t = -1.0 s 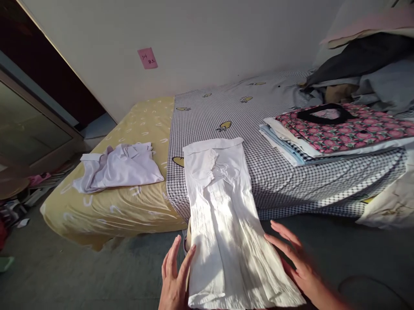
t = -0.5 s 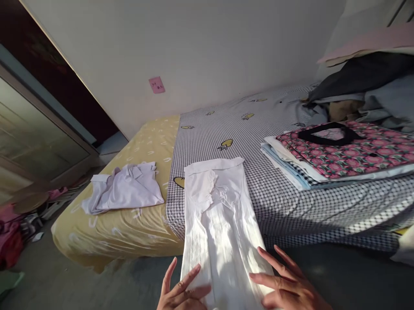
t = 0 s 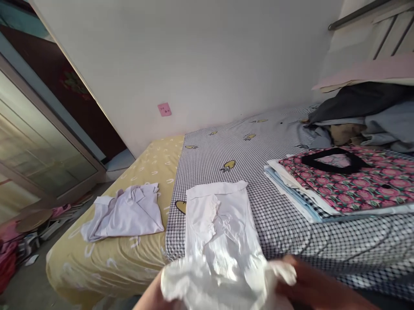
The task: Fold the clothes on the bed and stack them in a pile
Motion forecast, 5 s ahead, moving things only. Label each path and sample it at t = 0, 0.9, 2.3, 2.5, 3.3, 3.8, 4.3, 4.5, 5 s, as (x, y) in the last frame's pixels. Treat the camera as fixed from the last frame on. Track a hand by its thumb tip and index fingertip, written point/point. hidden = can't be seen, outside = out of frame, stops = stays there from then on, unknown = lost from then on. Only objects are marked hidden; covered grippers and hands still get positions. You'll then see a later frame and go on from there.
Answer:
white garment with drawstring: (223, 254) (220, 221) (217, 220) (219, 220) stops
left hand: (191, 273)/(194, 266) (198, 190)/(193, 188) (212, 199)/(213, 189) (213, 206)/(211, 195) (207, 201)/(210, 196) (206, 202)/(208, 193) (205, 206)/(213, 197) (205, 206)/(212, 197) (201, 205)/(204, 195)

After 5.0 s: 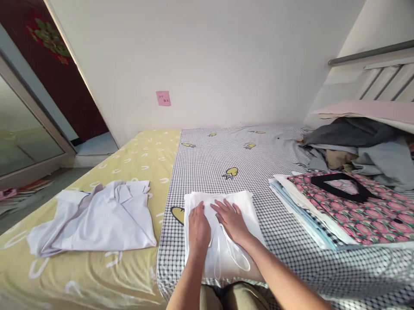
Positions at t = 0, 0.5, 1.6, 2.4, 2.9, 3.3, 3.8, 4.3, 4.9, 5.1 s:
left hand: (201, 214)/(205, 202) (180, 225)/(184, 219) (194, 288)/(186, 276) (203, 272)/(204, 272) (194, 260)/(195, 276) (190, 257)/(196, 272) (187, 257)/(195, 276) (190, 263)/(186, 285) (204, 229)/(207, 210) (214, 219)/(209, 205)

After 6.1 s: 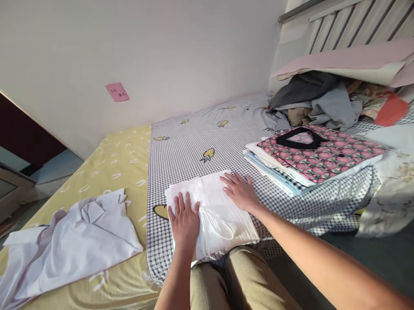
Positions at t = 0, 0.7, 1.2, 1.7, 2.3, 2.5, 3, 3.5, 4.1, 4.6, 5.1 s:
right hand: (224, 187)/(220, 178) (227, 184)/(225, 171) (234, 179)/(228, 175) (230, 182)/(228, 182) (231, 182)/(229, 183) (230, 182)/(229, 183) (230, 182)/(229, 183) (230, 182)/(229, 183) (230, 183)/(228, 184) (231, 182)/(229, 173) (232, 183)/(230, 176)

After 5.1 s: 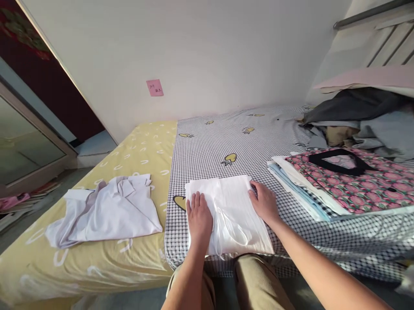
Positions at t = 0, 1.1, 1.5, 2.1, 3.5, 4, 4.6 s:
left hand: (202, 205)/(202, 195) (202, 205)/(204, 197) (200, 206)/(204, 197) (204, 204)/(208, 201) (185, 215)/(186, 215) (206, 212)/(207, 207) (211, 216)/(215, 209)
right hand: (251, 190)/(249, 183) (226, 209)/(225, 209) (228, 206)/(227, 210) (236, 199)/(230, 196) (235, 201)/(231, 198) (235, 200)/(231, 198) (229, 195)/(225, 199)

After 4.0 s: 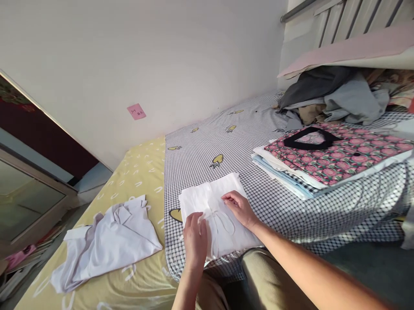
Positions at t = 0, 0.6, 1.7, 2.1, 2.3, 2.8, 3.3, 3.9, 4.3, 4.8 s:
left hand: (200, 220)/(202, 214) (207, 222)/(211, 214) (208, 223)/(213, 214) (207, 223)/(211, 213) (200, 222)/(205, 212) (205, 227)/(207, 217) (200, 245)/(202, 243) (204, 239)/(208, 242) (198, 242)/(202, 244) (199, 256)/(189, 248)
right hand: (226, 201)/(222, 200) (219, 198)/(217, 203) (222, 190)/(222, 188) (227, 208)/(216, 200) (228, 210)/(219, 206) (229, 210)/(223, 208) stops

